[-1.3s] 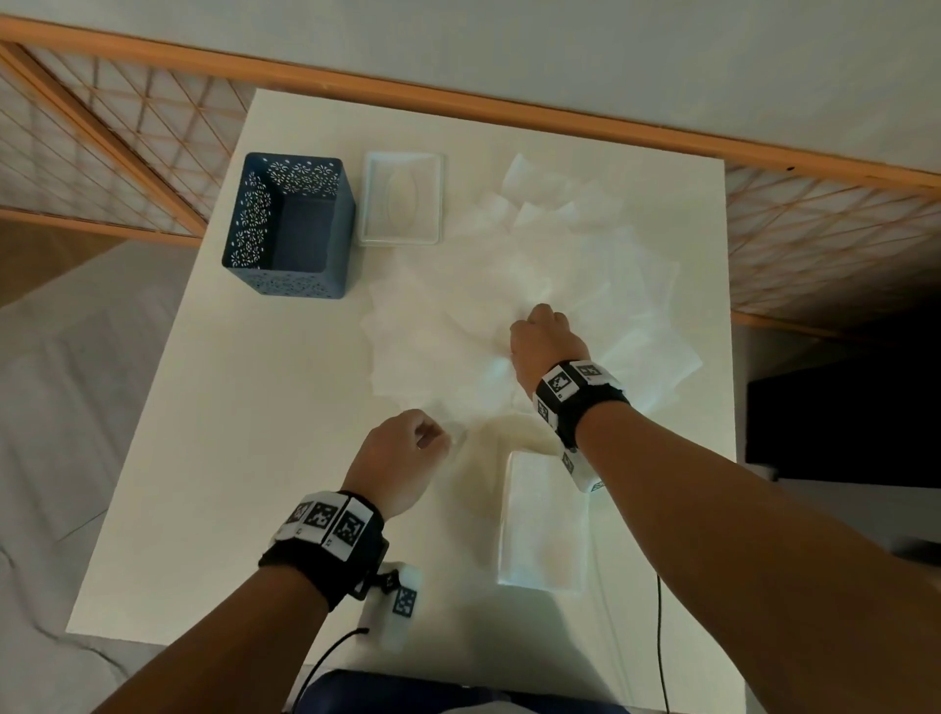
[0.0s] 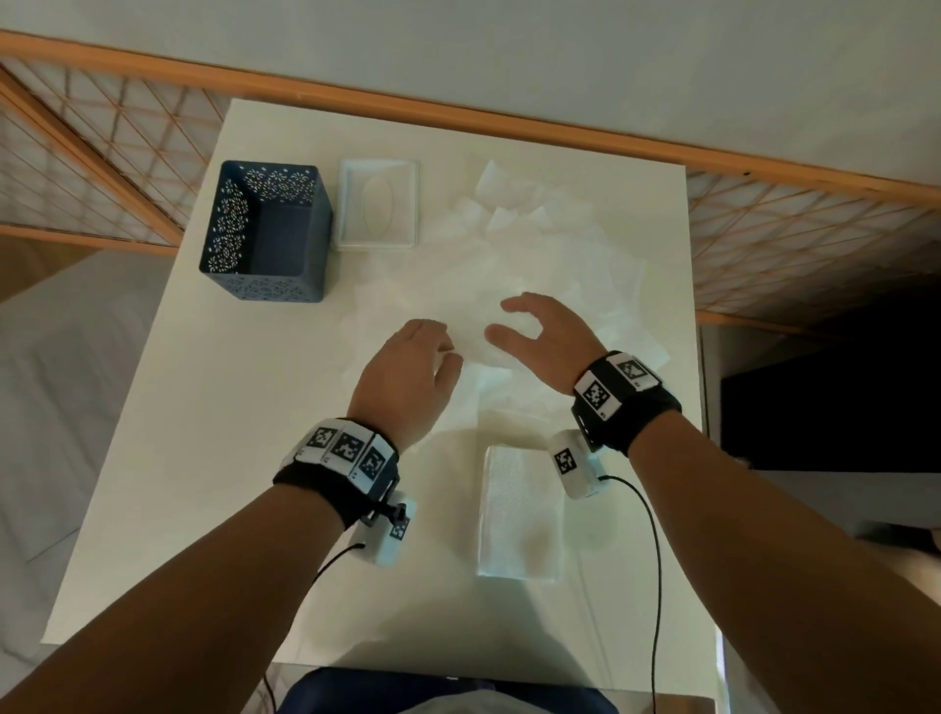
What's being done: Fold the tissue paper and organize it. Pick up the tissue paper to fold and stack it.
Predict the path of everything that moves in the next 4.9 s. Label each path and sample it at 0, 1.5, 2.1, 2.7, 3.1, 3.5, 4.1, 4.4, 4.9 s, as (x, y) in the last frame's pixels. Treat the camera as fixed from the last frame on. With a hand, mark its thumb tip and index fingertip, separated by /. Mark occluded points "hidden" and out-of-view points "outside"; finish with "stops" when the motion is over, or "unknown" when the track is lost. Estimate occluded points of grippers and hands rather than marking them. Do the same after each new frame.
white tissue sheet: (482, 324) (502, 362) (555, 361) (563, 403) (534, 431) (518, 413) (482, 404) (488, 402) (532, 516)
white tissue sheet: hidden (422, 435) (385, 389) (437, 393) (437, 416) (440, 436) (427, 461) (419, 461) (449, 485)
left hand: (452, 354)/(447, 351) (387, 372)/(380, 388) (306, 361)/(307, 375) (379, 334)/(436, 339) (438, 305)/(486, 364) (473, 367)/(468, 406) (428, 348)/(414, 386) (449, 376)/(411, 398) (445, 421)/(444, 383)
right hand: (489, 328)/(501, 305) (562, 316)/(547, 319) (608, 287)/(589, 302) (585, 299)/(586, 323) (555, 311)/(531, 313) (523, 298)/(515, 301) (498, 320)/(490, 318) (511, 353)/(501, 345) (549, 489)/(556, 494)

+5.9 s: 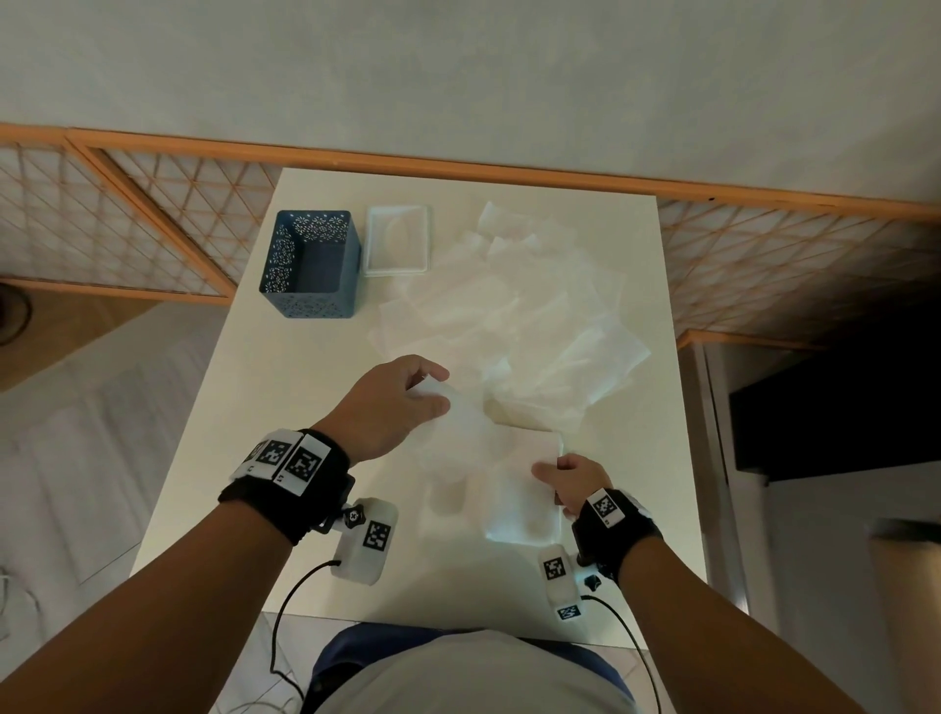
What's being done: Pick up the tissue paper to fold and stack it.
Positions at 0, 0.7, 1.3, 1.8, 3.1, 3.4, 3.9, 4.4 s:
white tissue sheet: (456, 430) (469, 450) (462, 390) (444, 353) (462, 365) (472, 377) (501, 410) (524, 449)
left hand: (444, 400)/(448, 378) (477, 426)/(481, 354) (460, 387)/(467, 343) (423, 326)/(394, 274) (386, 305)/(409, 324) (431, 332)/(427, 298) (468, 365)/(447, 419) (511, 434)/(514, 439)
right hand: (535, 469)/(546, 480) (514, 414)/(501, 356) (505, 378)/(509, 373) (505, 339)/(518, 355) (570, 346)/(559, 330) (539, 333)/(544, 307) (524, 418)/(541, 423) (523, 481)/(539, 445)

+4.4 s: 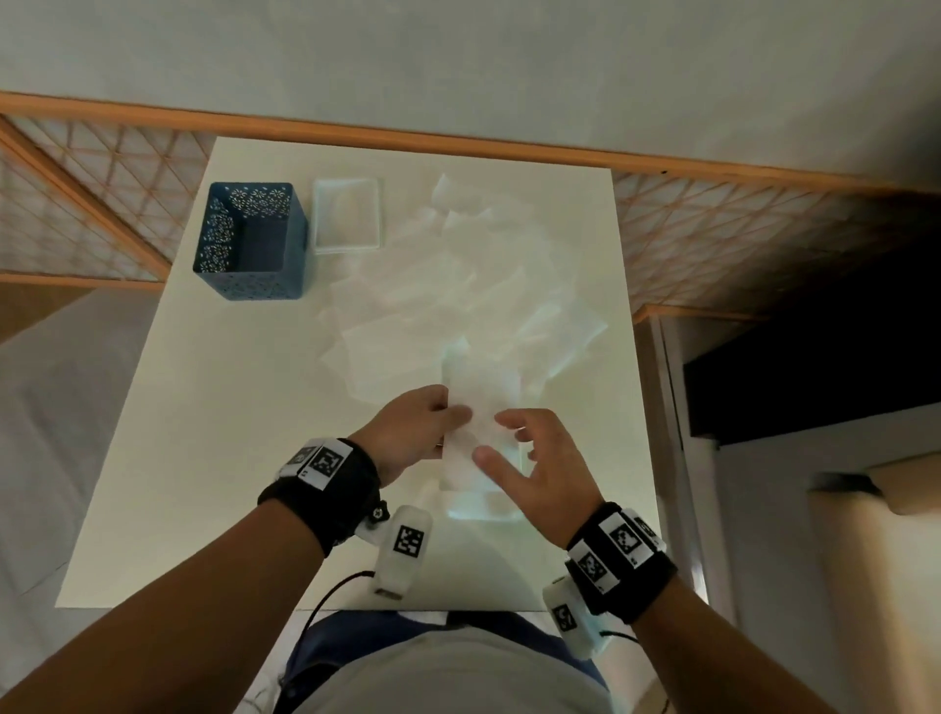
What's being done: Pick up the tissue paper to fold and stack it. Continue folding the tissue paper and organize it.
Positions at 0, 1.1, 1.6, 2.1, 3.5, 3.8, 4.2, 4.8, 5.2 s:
white tissue sheet: (479, 424) (492, 463) (485, 463) (482, 458) (475, 467) stops
white tissue sheet: hidden hidden hidden hidden (398, 307) (394, 296) (405, 302) (412, 378) (404, 377)
left hand: (468, 411)/(471, 416) (479, 444)/(463, 454) (457, 448)/(445, 453) (455, 445)/(433, 456) (384, 460)/(377, 467) (394, 426)/(383, 452) (359, 339)/(382, 364) (368, 356)/(381, 348) (357, 353)/(364, 342)
right hand: (480, 456)/(497, 420) (511, 455)/(520, 469) (503, 451)/(516, 460) (497, 441)/(524, 456) (413, 346)/(413, 347) (412, 324)/(417, 328) (447, 317)/(438, 325) (471, 331)/(482, 341) (438, 327)/(434, 327)

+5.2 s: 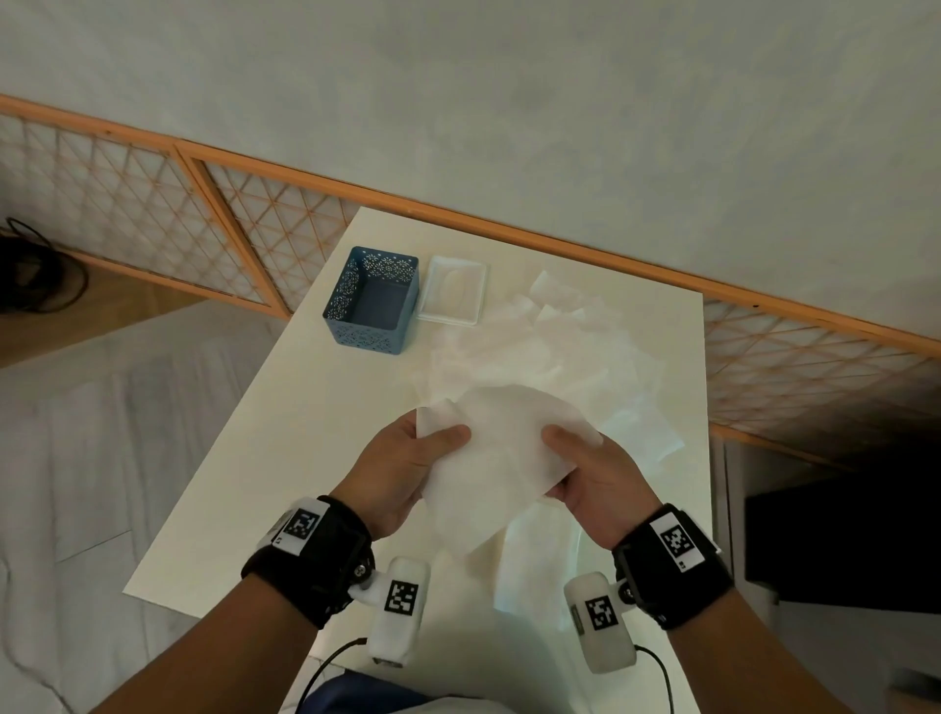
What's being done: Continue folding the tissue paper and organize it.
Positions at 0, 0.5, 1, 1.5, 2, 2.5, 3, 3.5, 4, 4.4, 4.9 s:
white tissue sheet: (497, 459) (492, 435) (503, 449) (507, 451) (504, 458) (504, 444) (507, 463) (526, 471) (552, 502) (548, 556) (540, 556)
left hand: (465, 429)/(469, 418) (448, 433)/(450, 420) (391, 376)/(444, 407) (460, 441)/(468, 412) (431, 417)/(450, 423) (467, 399)/(464, 385) (488, 411)/(487, 423) (524, 425)/(505, 477) (550, 498)/(551, 504) (531, 533)/(512, 536) (523, 530)/(503, 527)
right hand: (546, 424)/(532, 419) (530, 437)/(539, 427) (544, 454)/(522, 424) (551, 440)/(537, 410) (581, 443)/(557, 441) (573, 425)/(558, 395) (558, 445)/(555, 441) (548, 496)/(551, 496) (593, 507)/(581, 498) (571, 563)/(580, 581) (562, 567)/(577, 586)

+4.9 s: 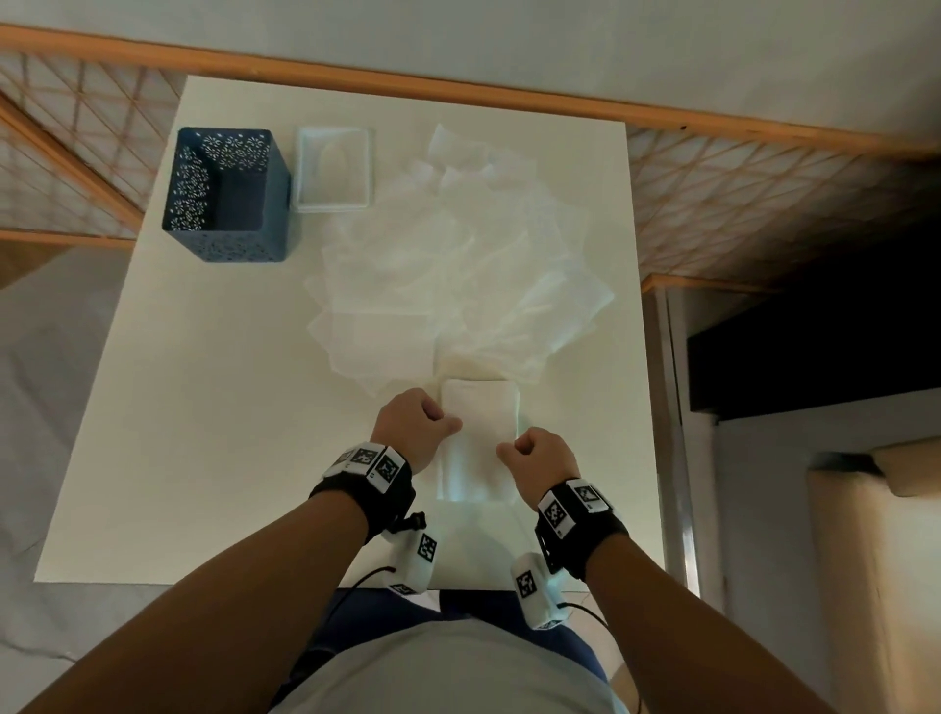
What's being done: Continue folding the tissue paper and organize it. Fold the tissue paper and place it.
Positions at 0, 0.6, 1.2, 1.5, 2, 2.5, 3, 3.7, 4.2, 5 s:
white tissue sheet: hidden hidden (393, 290) (396, 296) (396, 312) (412, 326) (417, 321) (422, 317) (430, 321) (425, 328)
left hand: (456, 419)/(435, 420) (349, 451)/(333, 460) (356, 483)/(344, 485) (355, 469)/(343, 473) (327, 334)/(332, 367) (363, 305)/(355, 321) (357, 296)/(360, 303) (352, 294)/(380, 268) (331, 279)/(369, 262) (338, 266)/(372, 290)
right hand: (502, 444)/(518, 458) (472, 366)/(486, 377) (400, 299)/(431, 307) (408, 309)/(422, 318) (409, 292)/(427, 310) (445, 295)/(435, 286) (461, 303)/(451, 289) (488, 307)/(470, 298) (517, 300)/(510, 297) (502, 301)/(494, 296)

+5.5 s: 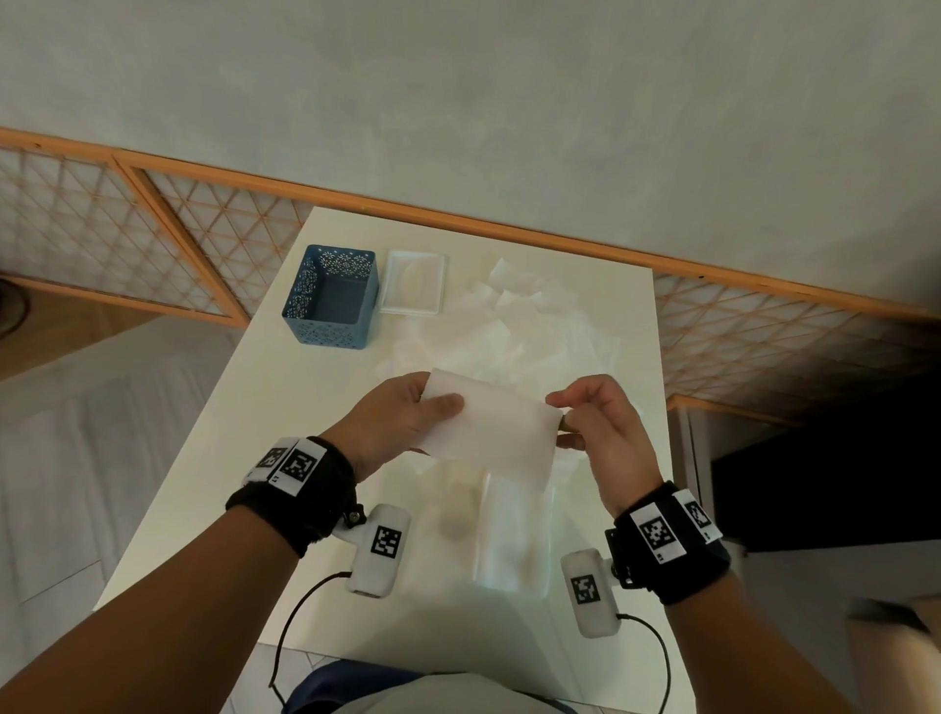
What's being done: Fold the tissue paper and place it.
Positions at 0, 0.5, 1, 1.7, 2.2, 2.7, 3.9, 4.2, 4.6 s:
white tissue sheet: (493, 425) (503, 447) (517, 488) (529, 511) (520, 511) (518, 511) (509, 514) stops
white tissue sheet: hidden hidden hidden (425, 413) (425, 413) (429, 413) (463, 412) (488, 403) (512, 374)
left hand: (461, 398)/(466, 394) (461, 408)/(433, 430) (498, 471)/(495, 482) (489, 474)/(482, 483) (410, 418)/(378, 393) (420, 413)/(377, 392) (437, 395)/(431, 380) (437, 358)/(431, 364) (460, 382)/(482, 337)
right hand: (572, 415)/(563, 402) (537, 461)/(540, 460) (521, 534)/(518, 519) (535, 522)/(541, 538) (532, 520)/(542, 529) (536, 527)/(551, 533) (468, 446)/(474, 417) (522, 407)/(517, 412) (550, 382)/(538, 390)

